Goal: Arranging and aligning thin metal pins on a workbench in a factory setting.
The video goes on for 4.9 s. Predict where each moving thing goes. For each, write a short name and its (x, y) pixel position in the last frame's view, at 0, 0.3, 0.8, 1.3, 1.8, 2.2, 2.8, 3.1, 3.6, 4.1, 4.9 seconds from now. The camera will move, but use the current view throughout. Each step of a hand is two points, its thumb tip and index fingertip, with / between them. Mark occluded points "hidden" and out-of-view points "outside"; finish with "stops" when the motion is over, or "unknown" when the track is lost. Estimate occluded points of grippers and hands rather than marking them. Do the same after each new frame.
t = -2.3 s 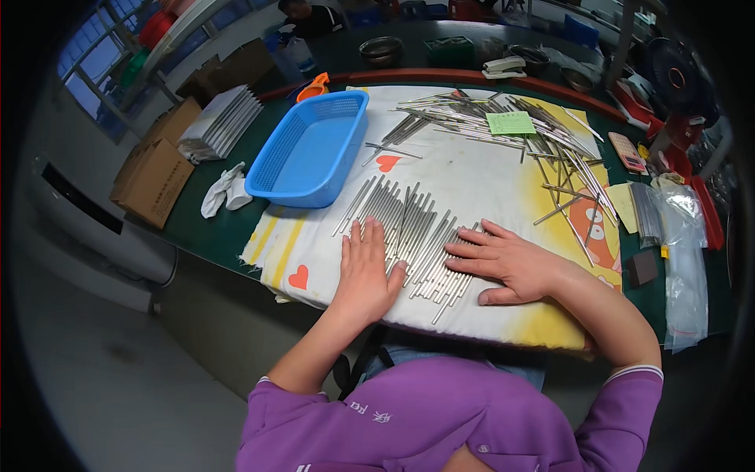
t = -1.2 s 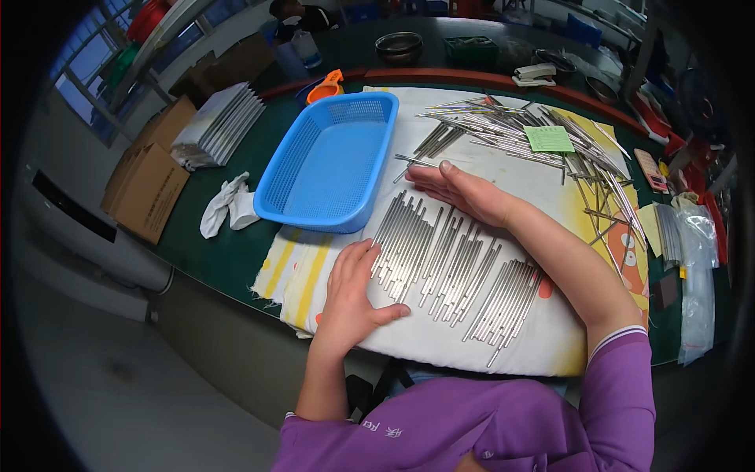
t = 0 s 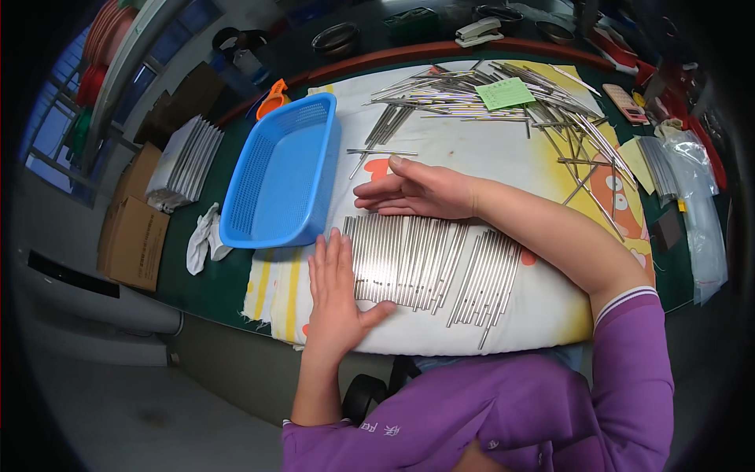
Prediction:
bundle of thin metal pins: (590, 159) (590, 159) (590, 159) (590, 159) (590, 159) (590, 159) (590, 159) (590, 159) (590, 159) (576, 162) (567, 167)
left hand: (394, 300)/(349, 241) (435, 323)/(425, 246) (432, 314)/(398, 246) (495, 351)/(522, 297) (480, 339)/(484, 274) (483, 339)/(506, 273) (481, 341)/(505, 264) (477, 285)/(490, 233) (607, 392)/(627, 390) (656, 235)/(684, 208) (546, 173)/(545, 150)
right hand: (391, 152)/(359, 188) (447, 141)/(412, 174) (428, 151)/(390, 179) (513, 172)/(468, 189) (481, 143)/(433, 166) (458, 157)/(413, 186) (440, 159)/(395, 187) (446, 137)/(415, 159) (613, 134)/(609, 119) (578, 150)/(575, 137) (586, 195)/(586, 179)

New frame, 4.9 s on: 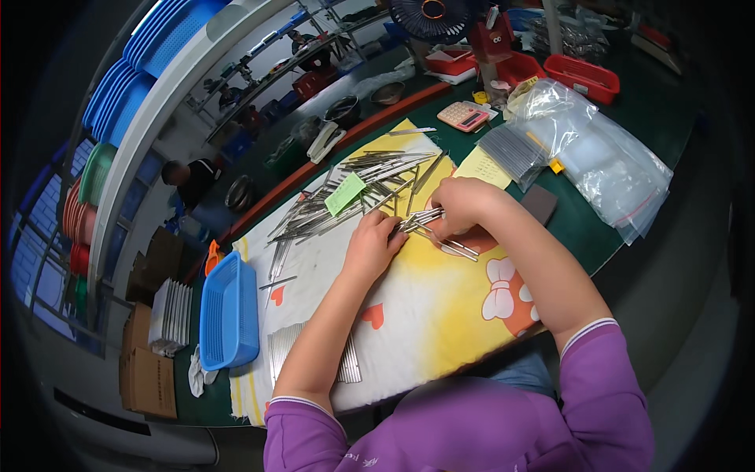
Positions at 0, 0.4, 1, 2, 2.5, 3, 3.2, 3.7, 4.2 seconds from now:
bundle of thin metal pins: (420, 221) (400, 236) (398, 225) (399, 221) (405, 226) (408, 225) (397, 226) (386, 225) (357, 211)
left hand: (403, 237)/(396, 218) (388, 254)/(384, 243) (393, 251)/(384, 224) (402, 249)/(383, 219) (405, 249)/(391, 224) (397, 249)/(389, 239) (390, 250)/(384, 242) (377, 251)/(367, 243) (364, 223)/(356, 224)
right hand: (445, 234)/(446, 218) (436, 234)/(425, 223) (426, 209)/(420, 199) (426, 205)/(413, 189) (441, 211)/(427, 202) (442, 214)/(434, 207) (406, 166)/(408, 158) (402, 170)/(399, 164) (425, 210)/(428, 197)

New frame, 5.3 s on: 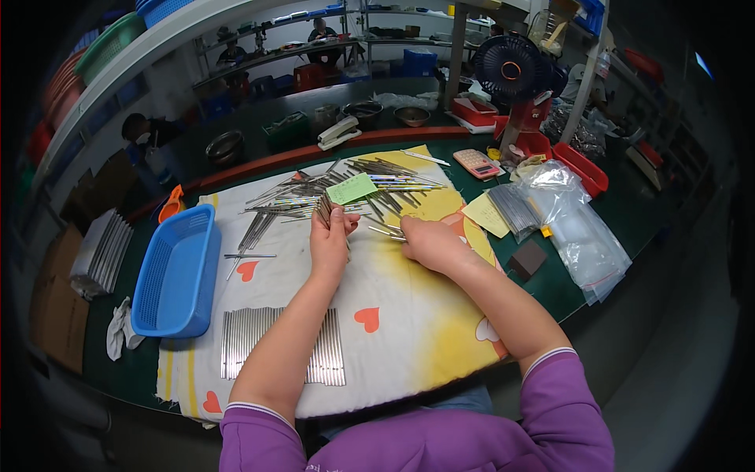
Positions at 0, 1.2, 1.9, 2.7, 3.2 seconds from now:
bundle of thin metal pins: (330, 218) (388, 227) (406, 220) (385, 221) (375, 216)
few loose metal pins: (243, 256) (243, 256) (254, 231) (247, 231) (235, 224)
left hand: (339, 207)/(342, 210) (385, 223)/(366, 203) (256, 237)/(242, 231) (242, 241)/(236, 236) (228, 232)/(223, 236)
right hand: (409, 246)/(408, 236) (371, 245)/(374, 219) (390, 209)/(389, 213) (373, 208)/(372, 214) (365, 202)/(363, 204)

